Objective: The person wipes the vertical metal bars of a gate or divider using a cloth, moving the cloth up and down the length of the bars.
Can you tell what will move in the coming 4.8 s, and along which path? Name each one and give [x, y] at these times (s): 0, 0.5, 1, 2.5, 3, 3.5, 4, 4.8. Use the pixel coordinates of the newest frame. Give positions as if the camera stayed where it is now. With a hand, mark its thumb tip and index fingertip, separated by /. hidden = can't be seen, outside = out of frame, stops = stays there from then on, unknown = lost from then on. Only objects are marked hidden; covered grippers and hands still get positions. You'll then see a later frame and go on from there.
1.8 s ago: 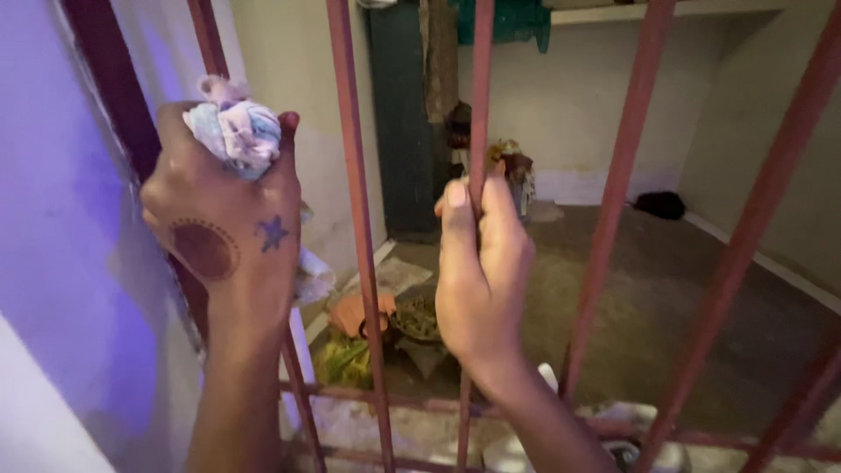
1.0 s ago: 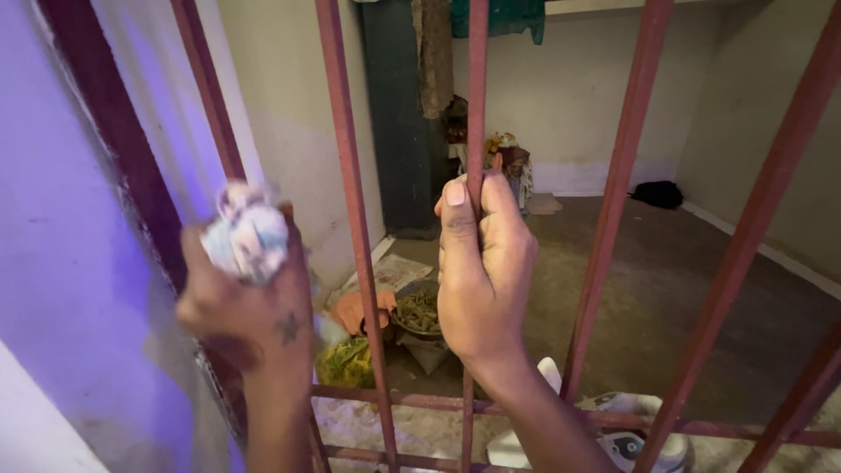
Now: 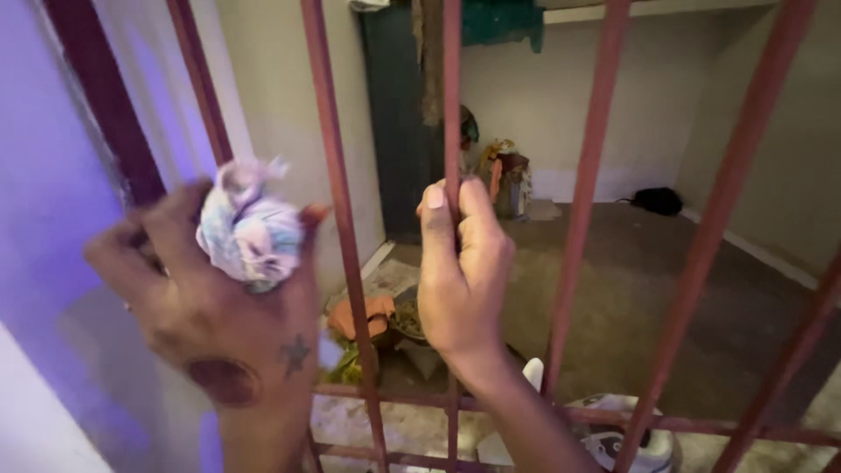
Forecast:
white and pale green cloth: [250, 231] [354, 211] [453, 215] [563, 207] [587, 190] [579, 213] [620, 282] [679, 339]
left hand: [326, 219]/[211, 198] [404, 203]/[327, 154] [382, 195]/[331, 157] [348, 154]/[367, 183] [545, 125]/[499, 77] [593, 100]/[541, 97] [572, 90]/[522, 128] [776, 129]/[691, 113]
right hand: [433, 190]/[431, 217] [439, 216]/[471, 168] [405, 237]/[478, 130] [543, 254]/[551, 175] [541, 228]/[588, 162] [563, 250]/[605, 183] [572, 300]/[598, 237] [647, 343]/[725, 295]

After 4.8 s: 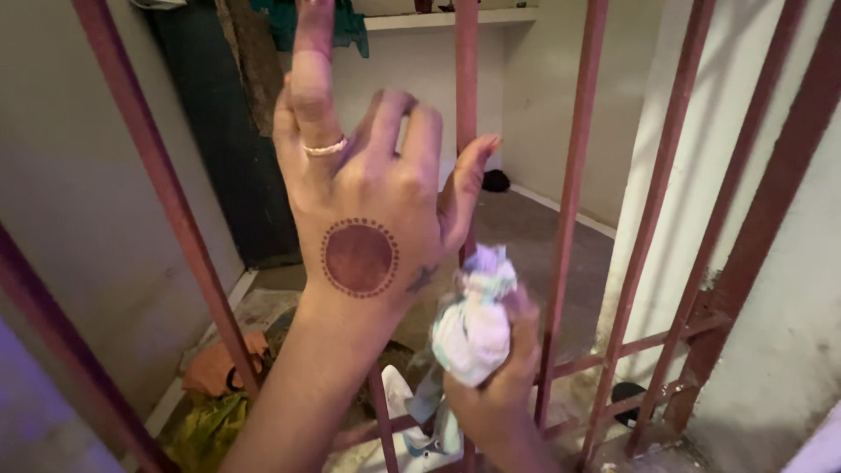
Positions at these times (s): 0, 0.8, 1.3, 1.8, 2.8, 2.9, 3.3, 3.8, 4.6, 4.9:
white and pale green cloth: [473, 328] [491, 236] [574, 275] [599, 267] [594, 195] [588, 233] [604, 169] [586, 239] [587, 145] [582, 264]
left hand: [480, 132]/[417, 121] [441, 164]/[431, 121] [431, 178]/[434, 142] [543, 64]/[463, 22] [574, 113]/[464, 54] [561, 117]/[470, 60] [554, 117]/[465, 61] [539, 122]/[460, 70] [527, 125]/[448, 74] [537, 120]/[452, 64]
right hand: [453, 337]/[496, 280] [461, 267]/[508, 200] [548, 291]/[628, 223] [551, 254]/[614, 219] [550, 184]/[595, 147] [544, 218]/[585, 176] [553, 176]/[592, 140] [537, 222]/[577, 179] [548, 141]/[570, 124] [548, 231]/[582, 217]

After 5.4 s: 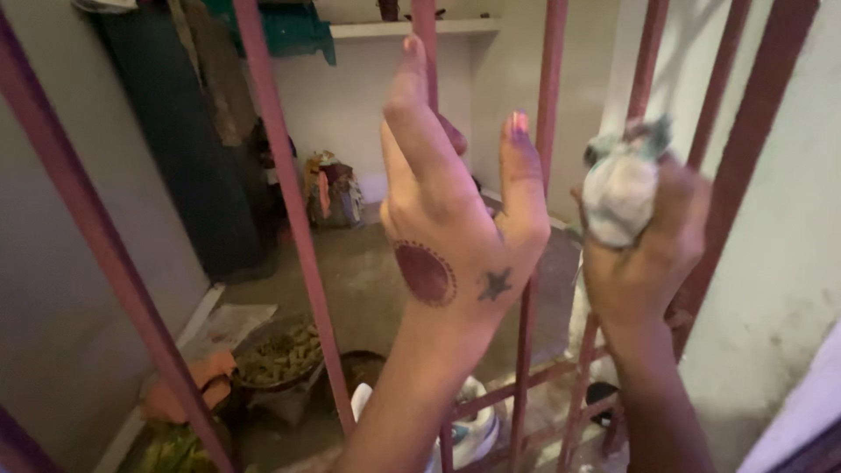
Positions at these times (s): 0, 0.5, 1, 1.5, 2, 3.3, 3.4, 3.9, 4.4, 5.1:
white and pale green cloth: [620, 191] [629, 135] [610, 216] [593, 300] [613, 209] [654, 143] [649, 166] [658, 107] [653, 145] [650, 116]
left hand: [510, 125]/[413, 66] [508, 128]/[418, 66] [600, 166]/[488, 50] [549, 148]/[479, 121] [552, 145]/[481, 138] [524, 144]/[423, 77] [522, 145]/[410, 85] [512, 143]/[388, 82] [519, 145]/[408, 83] [439, 139]/[414, 73]
right hand: [580, 195]/[640, 174] [620, 155]/[641, 107] [606, 210]/[626, 177] [581, 292]/[605, 260] [606, 207]/[625, 178] [611, 136]/[677, 107] [603, 151]/[653, 126] [609, 88]/[637, 70] [612, 142]/[642, 107] [618, 115]/[638, 97]

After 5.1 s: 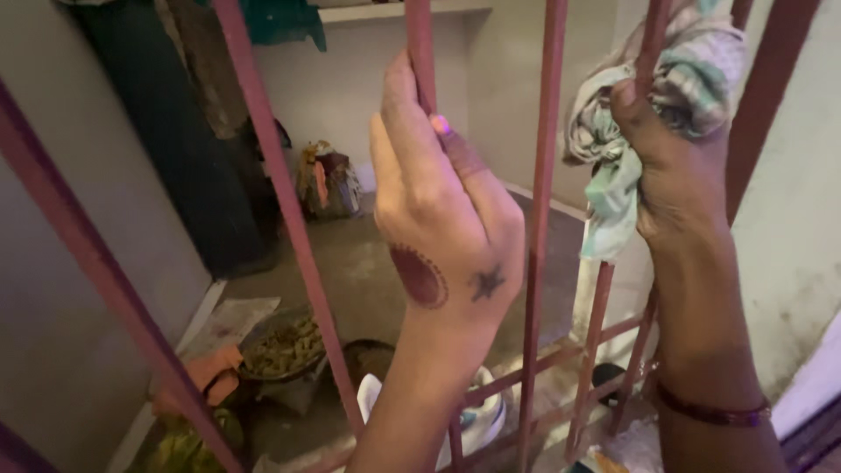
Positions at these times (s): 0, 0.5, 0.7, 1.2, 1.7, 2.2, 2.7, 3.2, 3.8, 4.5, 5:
white and pale green cloth: [657, 99] [640, 195] [656, 122] [642, 192] [620, 201] [536, 236] [529, 61] [530, 21] [534, 126] [531, 26] [530, 108]
left hand: [435, 132]/[405, 61] [435, 125]/[441, 97] [442, 112]/[443, 97] [482, 118]/[438, 96] [475, 118]/[420, 86] [429, 125]/[413, 87] [435, 132]/[408, 88] [437, 114]/[426, 85] [471, 9]/[444, 38] outside/[442, 40] outside
right hand: [623, 99]/[643, 79] [612, 186]/[628, 150] [626, 109]/[647, 81] [613, 190]/[643, 153] [594, 200]/[631, 160] [489, 257]/[525, 189] [511, 69]/outside [505, 56]/outside [495, 137]/[534, 58] [490, 50]/outside [491, 139]/[515, 36]

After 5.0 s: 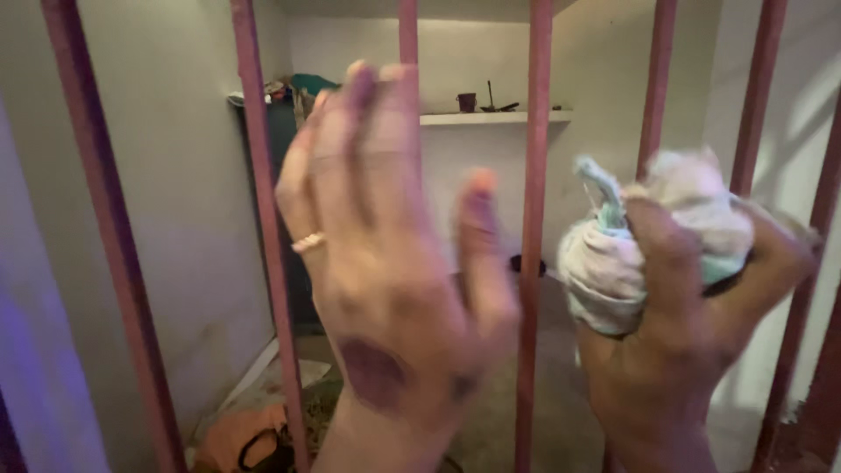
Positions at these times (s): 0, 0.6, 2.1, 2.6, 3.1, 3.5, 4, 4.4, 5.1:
white and pale green cloth: [637, 250] [513, 209] [520, 74] [518, 226] [519, 332] [518, 164] [511, 188] [510, 330] [369, 298]
left hand: [475, 177]/[410, 116] [408, 184]/[421, 217] [395, 193]/[414, 220] [399, 192]/[421, 225] [400, 191]/[418, 219] [398, 193]/[417, 219] [395, 191]/[414, 214] [407, 196]/[399, 217] [243, 177]/[252, 158]
right hand: [598, 265]/[630, 203] [497, 233]/[506, 161] [487, 85]/[506, 30] [485, 240]/[516, 167] [495, 334]/[507, 268] [480, 191]/[504, 117] [480, 218]/[504, 143] [488, 330]/[501, 260] [357, 302]/[357, 233]

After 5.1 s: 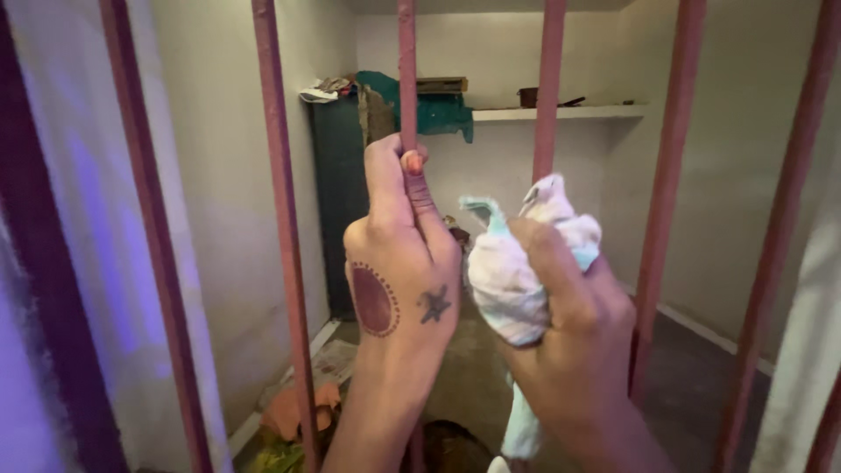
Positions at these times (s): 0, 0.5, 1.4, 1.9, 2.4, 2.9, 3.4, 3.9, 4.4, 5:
white and pale green cloth: [519, 273] [522, 185] [515, 238] [515, 308] [524, 165] [584, 125] [410, 132] [438, 173] [426, 145] [439, 109]
left hand: [414, 158]/[414, 143] [416, 160]/[412, 141] [411, 159]/[411, 140] [408, 161]/[406, 138] [412, 155]/[410, 133] [450, 115]/[367, 90] [482, 137]/[360, 66] [482, 168]/[381, 128] [442, 156]/[383, 110] [437, 116]/[393, 59]
right hand: [500, 277]/[518, 212] [505, 196]/[519, 135] [500, 266]/[512, 193] [494, 309]/[513, 241] [500, 176]/[522, 109] [513, 268]/[574, 155] [511, 179]/[523, 154] [516, 185]/[506, 203] [511, 190]/[506, 216] [511, 191]/[506, 214]

